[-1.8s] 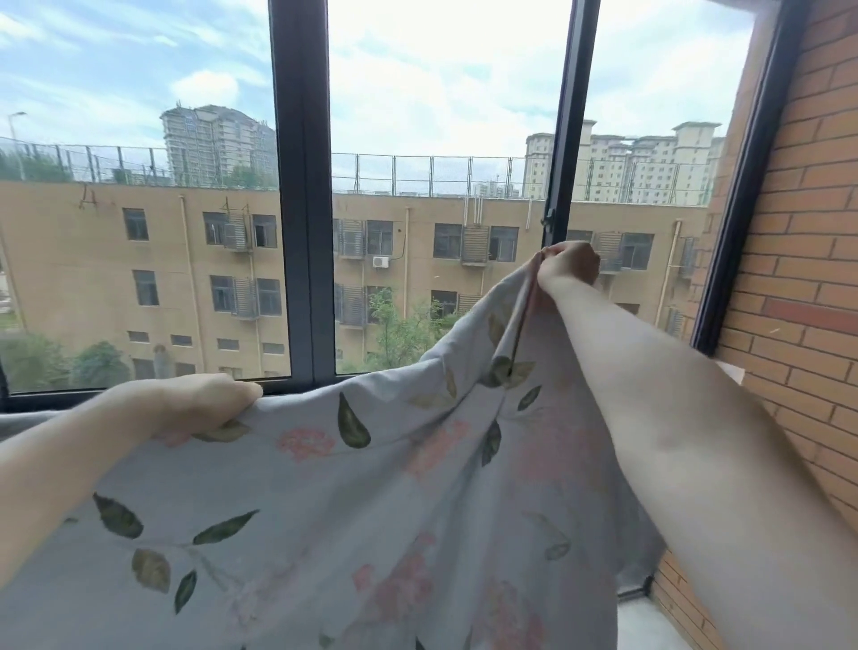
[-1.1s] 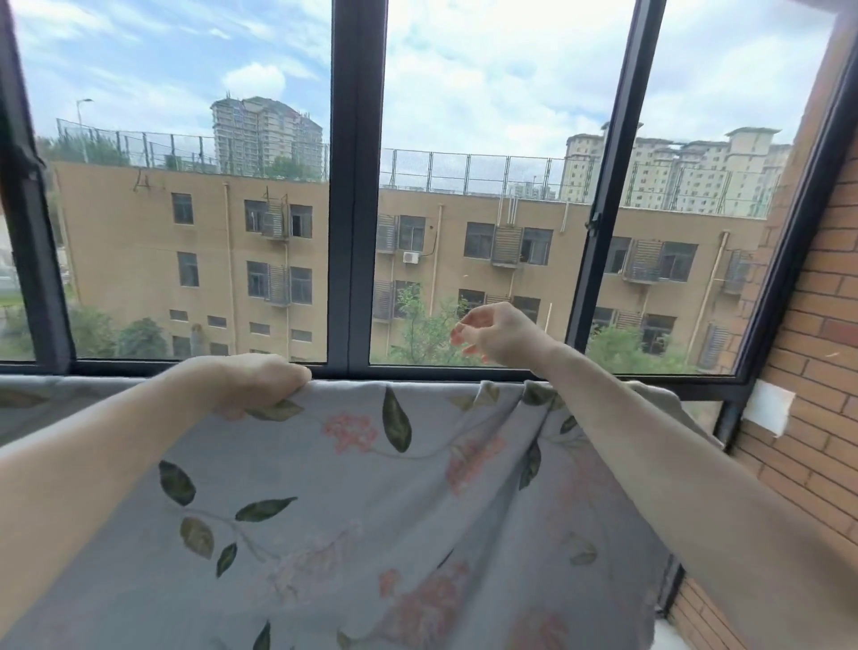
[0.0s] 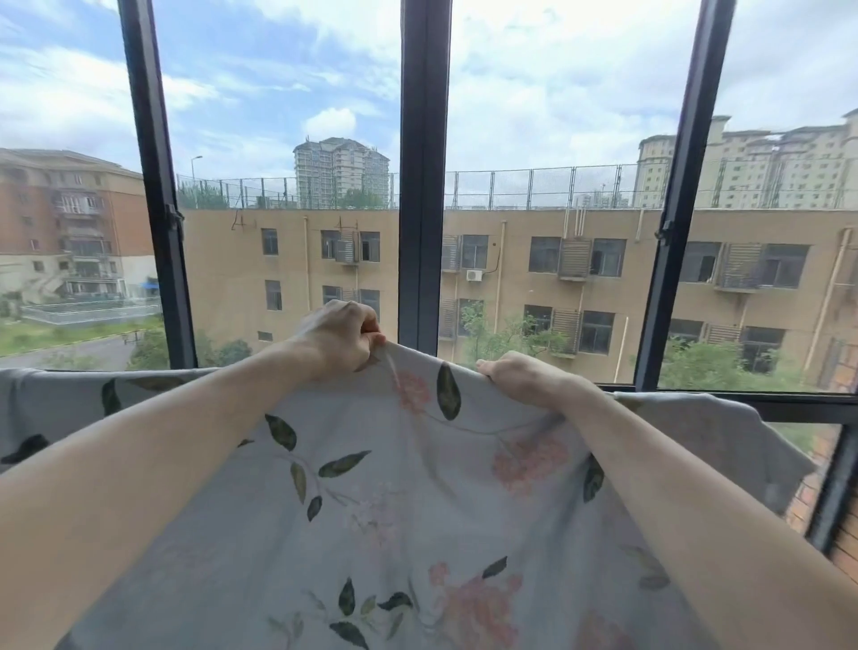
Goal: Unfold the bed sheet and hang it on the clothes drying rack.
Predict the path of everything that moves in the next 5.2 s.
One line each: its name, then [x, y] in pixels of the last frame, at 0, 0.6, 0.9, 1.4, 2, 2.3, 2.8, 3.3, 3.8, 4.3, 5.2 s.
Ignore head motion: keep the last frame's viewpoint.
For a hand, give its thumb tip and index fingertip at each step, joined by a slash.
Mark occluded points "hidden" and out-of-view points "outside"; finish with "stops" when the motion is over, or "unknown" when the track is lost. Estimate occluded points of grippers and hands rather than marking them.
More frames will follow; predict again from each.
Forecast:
floral bed sheet: [409, 509] [426, 486] [425, 489] [422, 496] [414, 498] [407, 511] [396, 548] [387, 533] [341, 518] [246, 505] [131, 504]
left hand: [378, 333]/[377, 339] [405, 368]/[396, 377] [402, 373]/[387, 380] [378, 393]/[368, 390] [416, 354]/[391, 380] [392, 371]/[381, 384] [365, 375]/[353, 399] [324, 366]/[291, 375] [310, 357]/[289, 382] [183, 365]/[183, 368] [96, 355]/[51, 398]
right hand: [477, 358]/[485, 390] [507, 371]/[499, 390] [516, 383]/[542, 389] [493, 371]/[500, 378] [507, 405]/[511, 408] [474, 348]/[477, 359] [462, 371]/[497, 405] [453, 366]/[484, 406] [392, 367]/[394, 371] [257, 365]/[248, 353] [261, 364]/[298, 375]

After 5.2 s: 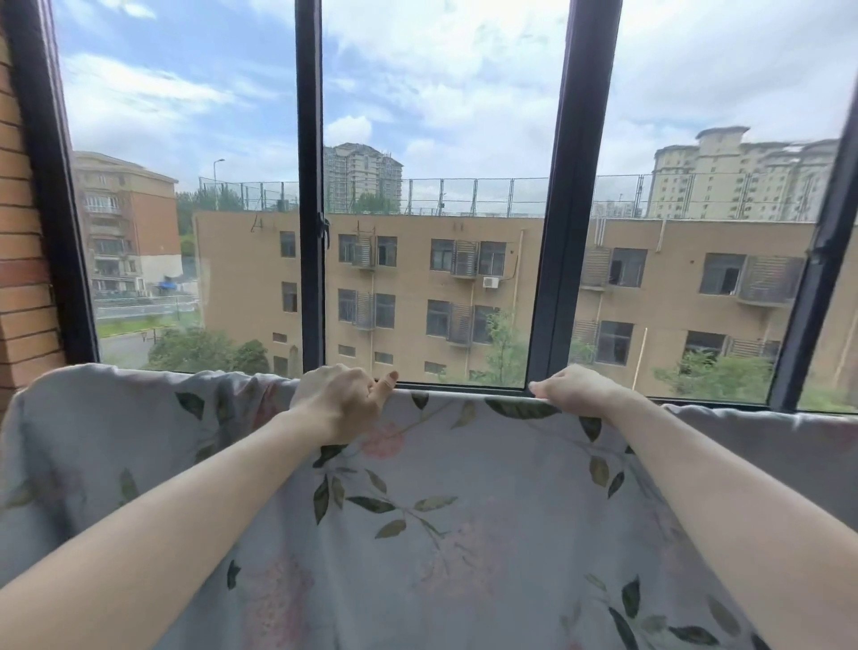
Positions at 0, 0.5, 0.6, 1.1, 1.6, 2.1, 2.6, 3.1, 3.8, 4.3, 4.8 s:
floral bed sheet: [436, 523] [428, 519] [427, 523] [401, 533] [321, 528] [243, 547] [225, 540] [236, 537] [224, 530] [231, 493] [208, 506]
left hand: [396, 370]/[351, 412] [412, 364]/[375, 405] [409, 366]/[376, 405] [249, 375]/[236, 383] [206, 376]/[209, 380] [157, 375]/[156, 384] [117, 363]/[110, 384] [24, 383]/[32, 387] [1, 344]/outside [89, 294]/[88, 295] [125, 340]/[126, 357]
right hand: [530, 382]/[545, 392] [442, 380]/[440, 397] [440, 381]/[447, 406] [441, 382]/[461, 414] [351, 382]/[352, 375] [235, 377]/[244, 390] [238, 365]/[253, 402] [233, 365]/[251, 403] [236, 365]/[257, 405] [228, 359]/[266, 394] [237, 360]/[273, 402]

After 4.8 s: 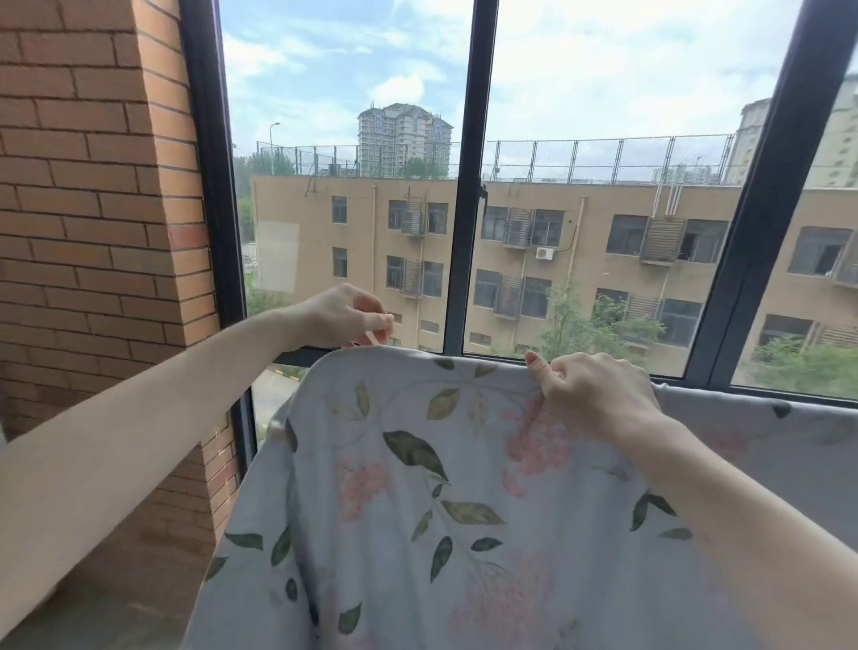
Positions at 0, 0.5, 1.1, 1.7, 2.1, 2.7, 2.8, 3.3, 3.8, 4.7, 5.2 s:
floral bed sheet: [523, 509] [511, 530] [517, 570] [508, 503] [524, 501] [512, 492] [512, 491] [510, 499] [549, 570] [540, 544] [498, 503]
left hand: [389, 320]/[387, 337] [283, 437]/[284, 428] [258, 398]/[275, 395] [374, 240]/[370, 234] [355, 367]/[355, 370] [377, 369]/[361, 376] [372, 364]/[364, 370] [421, 349]/[401, 365] [430, 359]/[413, 370] [266, 359]/[278, 371] [367, 246]/[376, 248]
right hand: [533, 350]/[570, 399] [534, 350]/[565, 400] [521, 357]/[561, 403] [539, 351]/[548, 387] [559, 320]/[562, 352] [515, 375]/[534, 380] [520, 399]/[532, 394] [475, 320]/[477, 336] [486, 379]/[498, 380] [473, 367]/[500, 390] [477, 350]/[501, 389]

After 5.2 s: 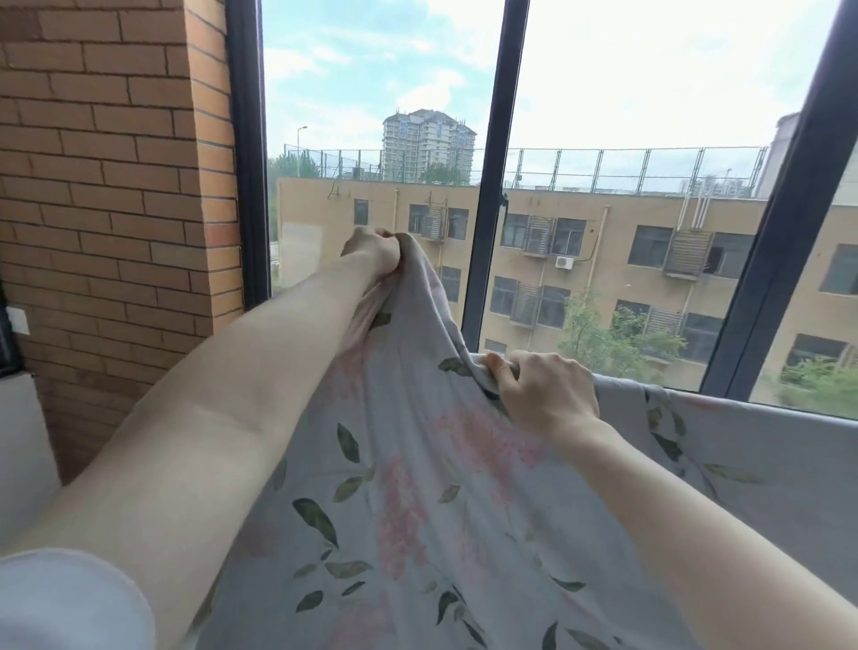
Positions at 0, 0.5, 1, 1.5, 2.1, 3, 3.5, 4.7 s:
floral bed sheet: [509, 496] [526, 505] [523, 507] [537, 526] [547, 534] [508, 619] [528, 614] outside
left hand: [395, 249]/[403, 251] [419, 331]/[417, 348] [429, 336]/[400, 353] [389, 329]/[383, 355] [350, 372]/[345, 374] [293, 416]/[292, 418] [296, 421]/[295, 417] [509, 420]/[476, 432]
right hand: [494, 350]/[516, 388] [525, 336]/[538, 364] [523, 343]/[544, 364] [504, 375]/[507, 372] [497, 374]/[511, 381] [496, 425]/[511, 420] [519, 418]/[536, 440] outside

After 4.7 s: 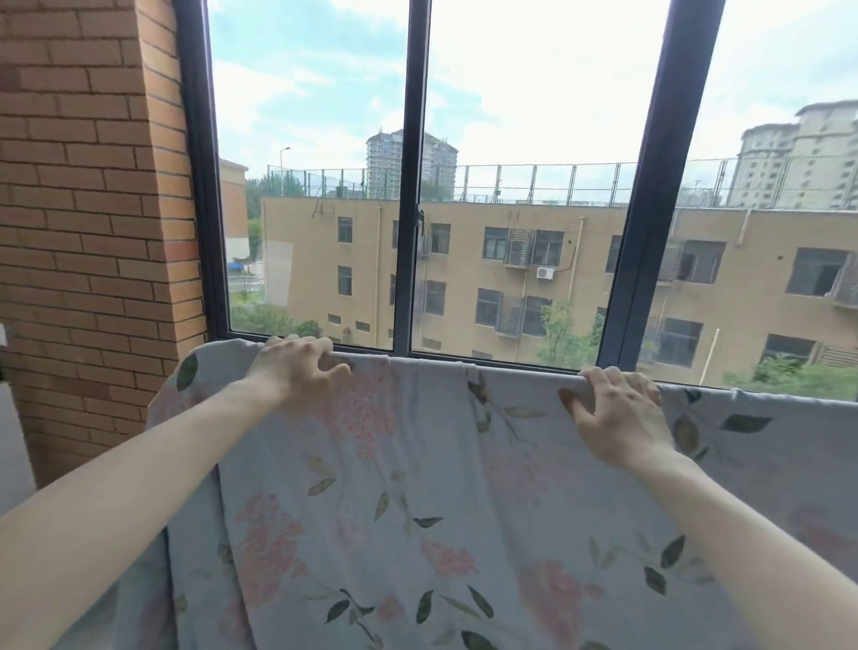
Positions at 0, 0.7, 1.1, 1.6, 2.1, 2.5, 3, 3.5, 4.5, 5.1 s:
floral bed sheet: [489, 509] [478, 529] [393, 541] [361, 539] [352, 520] [347, 514] [381, 528] [412, 532] [708, 615] [854, 549]
left hand: [344, 364]/[318, 372] [301, 377]/[301, 340] [175, 391]/[174, 366] [165, 378]/[178, 379] [146, 369]/[155, 373] [245, 350]/[253, 343] [257, 366]/[252, 353] [266, 368]/[267, 345] [742, 441]/[717, 394] outside
right hand: [566, 391]/[581, 383] [446, 392]/[454, 354] [334, 387]/[349, 351] [342, 371]/[354, 357] [345, 358]/[348, 357] [352, 358]/[356, 353] [399, 370]/[410, 365] [483, 401]/[506, 366] outside outside

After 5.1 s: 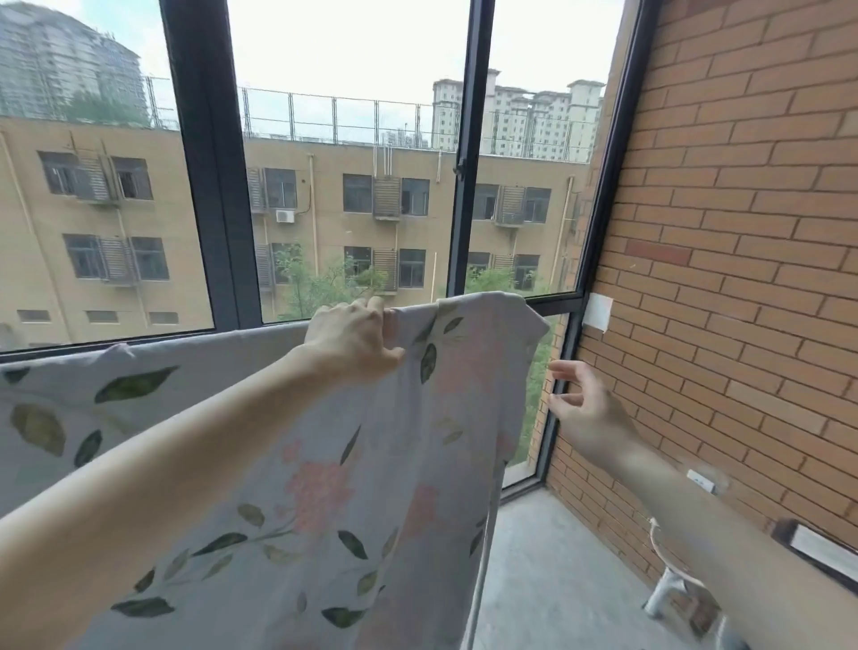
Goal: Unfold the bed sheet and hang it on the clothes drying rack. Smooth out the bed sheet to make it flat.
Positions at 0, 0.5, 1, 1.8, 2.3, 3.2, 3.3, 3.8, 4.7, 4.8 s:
floral bed sheet: [295, 482] [413, 413] [478, 378] [501, 329] [501, 315] [481, 328] [485, 327] [491, 357] [494, 375] [486, 372]
left hand: [398, 345]/[376, 315] [481, 312]/[455, 309] [482, 291]/[445, 313] [457, 286]/[453, 309] [458, 291]/[442, 294] [510, 322]/[527, 324] [513, 324]/[532, 328] [554, 335]/[574, 347] [614, 370]/[638, 385] [615, 375]/[641, 390]
right hand: [550, 397]/[545, 369] [551, 335]/[552, 315] [525, 310]/[525, 308] [514, 287]/[510, 309] [534, 310]/[520, 327] [544, 397]/[535, 399] [544, 386]/[534, 389] [472, 334]/[469, 334] [597, 336]/[566, 362] [596, 338]/[553, 357]

